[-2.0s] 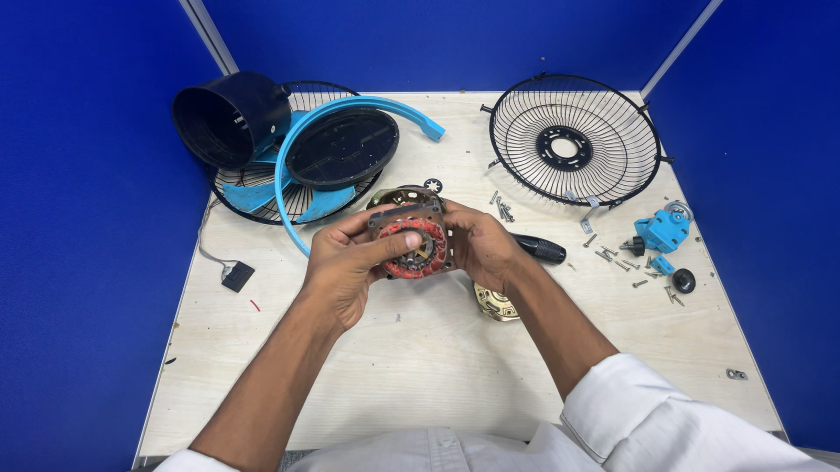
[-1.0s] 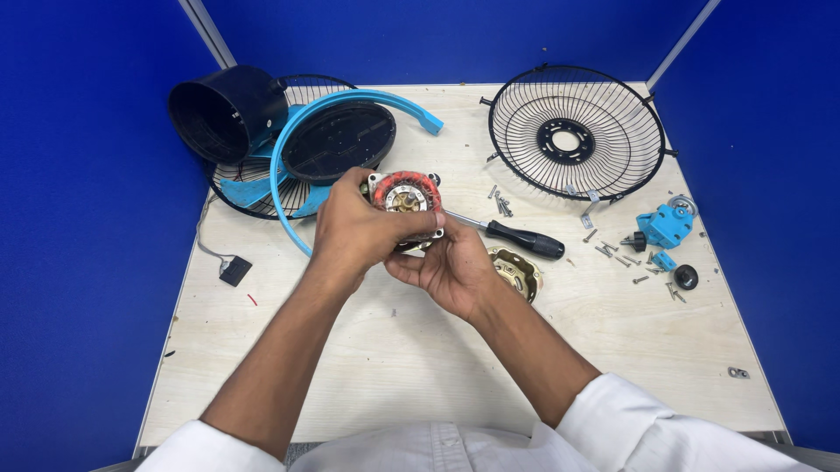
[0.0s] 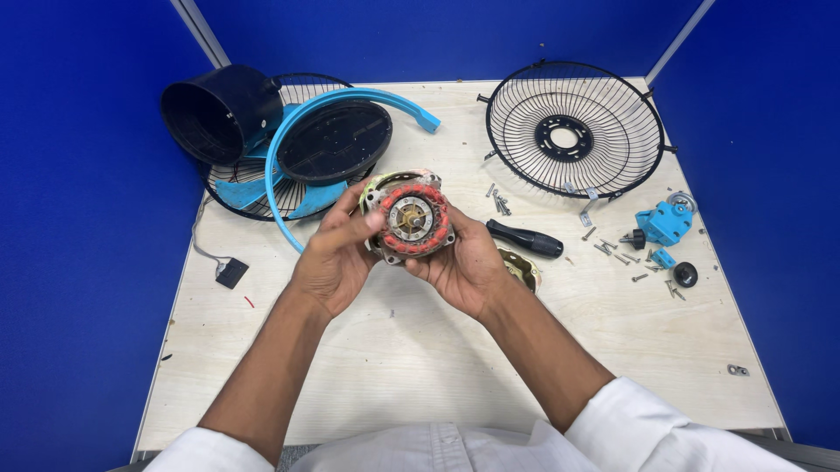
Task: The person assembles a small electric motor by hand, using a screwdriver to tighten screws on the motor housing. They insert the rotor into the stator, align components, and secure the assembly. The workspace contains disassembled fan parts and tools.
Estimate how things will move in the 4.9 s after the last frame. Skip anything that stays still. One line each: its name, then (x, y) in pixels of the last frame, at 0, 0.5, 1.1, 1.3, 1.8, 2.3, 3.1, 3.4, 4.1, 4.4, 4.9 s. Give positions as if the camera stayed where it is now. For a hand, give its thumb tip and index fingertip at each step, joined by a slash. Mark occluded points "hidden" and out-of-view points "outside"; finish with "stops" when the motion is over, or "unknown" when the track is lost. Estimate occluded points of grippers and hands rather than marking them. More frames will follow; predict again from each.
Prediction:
motor assembly with red windings: (409, 218) (404, 214) (407, 215) (410, 212) (401, 214) (419, 216) (407, 203) (382, 204) (372, 209) stops
brass motor end cover: (518, 273) (518, 273) (518, 273) (518, 273) (498, 282) (501, 282) (465, 193) (420, 195) (398, 193) stops
left hand: (381, 211)/(387, 178) (399, 210)/(411, 191) (413, 223)/(407, 191) (414, 222)/(406, 190) (402, 220)/(392, 192) (426, 221)/(408, 194) (418, 209)/(401, 183) (377, 200)/(402, 184) (359, 189)/(397, 180) (357, 181)/(395, 177) (353, 176)/(396, 175)
right hand: (440, 199)/(401, 205) (446, 164)/(448, 214) (400, 258)/(431, 174) (399, 250)/(439, 177) (477, 304)/(499, 237) (493, 253)/(496, 246) (456, 204)/(478, 150) (394, 238)/(436, 148) (386, 241)/(423, 157) (373, 240)/(423, 153) (378, 235)/(423, 156)

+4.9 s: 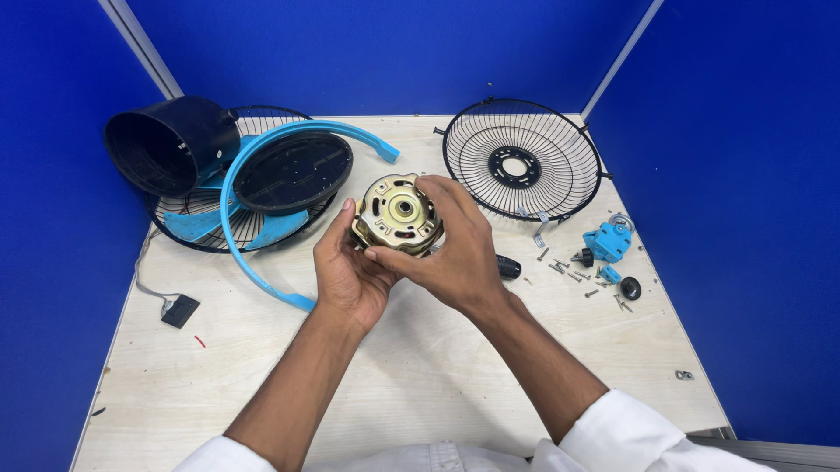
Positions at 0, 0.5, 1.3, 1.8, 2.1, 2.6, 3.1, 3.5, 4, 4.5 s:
motor assembly with red windings: (364, 236) (364, 231) (368, 231) (379, 222) (373, 213) (371, 211) (375, 215) (380, 215) (370, 217) (402, 230)
brass motor end cover: (400, 214) (405, 218) (409, 220) (415, 218) (413, 216) (413, 215) (418, 219) (425, 217) (411, 219) (372, 209)
left hand: (346, 201)/(384, 200) (341, 203)/(391, 209) (350, 204)/(394, 205) (374, 209)/(394, 195) (388, 222)/(391, 193) (392, 227)/(394, 196) (406, 237)/(395, 198) (422, 239)/(401, 195) (397, 241)/(400, 200) (354, 224)/(386, 189)
right hand: (371, 258)/(413, 183) (379, 262)/(419, 186) (381, 260)/(424, 192) (383, 269)/(441, 182) (382, 262)/(443, 176) (379, 262)/(440, 174) (394, 262)/(451, 178) (401, 259)/(454, 178) (377, 273)/(438, 170) (460, 210)/(439, 206)

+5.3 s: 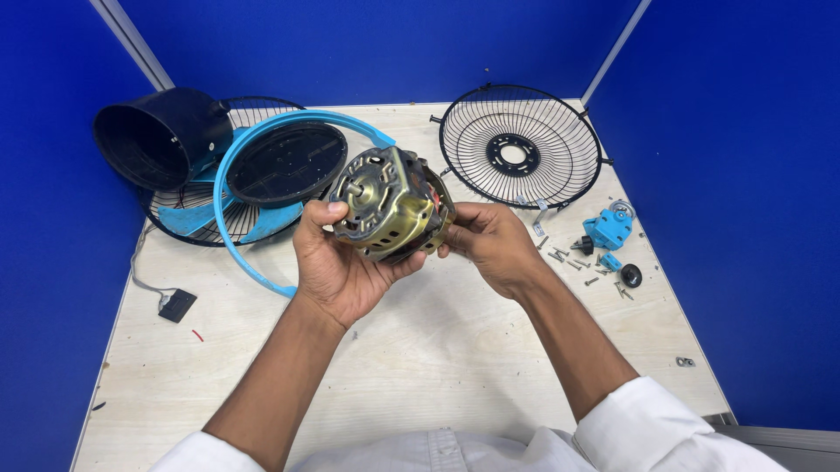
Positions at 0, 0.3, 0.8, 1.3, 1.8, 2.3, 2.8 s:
motor assembly with red windings: (409, 210) (407, 211) (388, 214) (362, 223) (353, 222) (348, 224) (333, 225)
brass motor end cover: (367, 198) (366, 207) (346, 213) (321, 226) (311, 223) (306, 227) (291, 228)
left hand: (342, 203)/(405, 185) (341, 204)/(405, 188) (310, 212)/(394, 192) (286, 227)/(384, 189) (272, 215)/(382, 193) (271, 219)/(384, 184) (298, 211)/(383, 173)

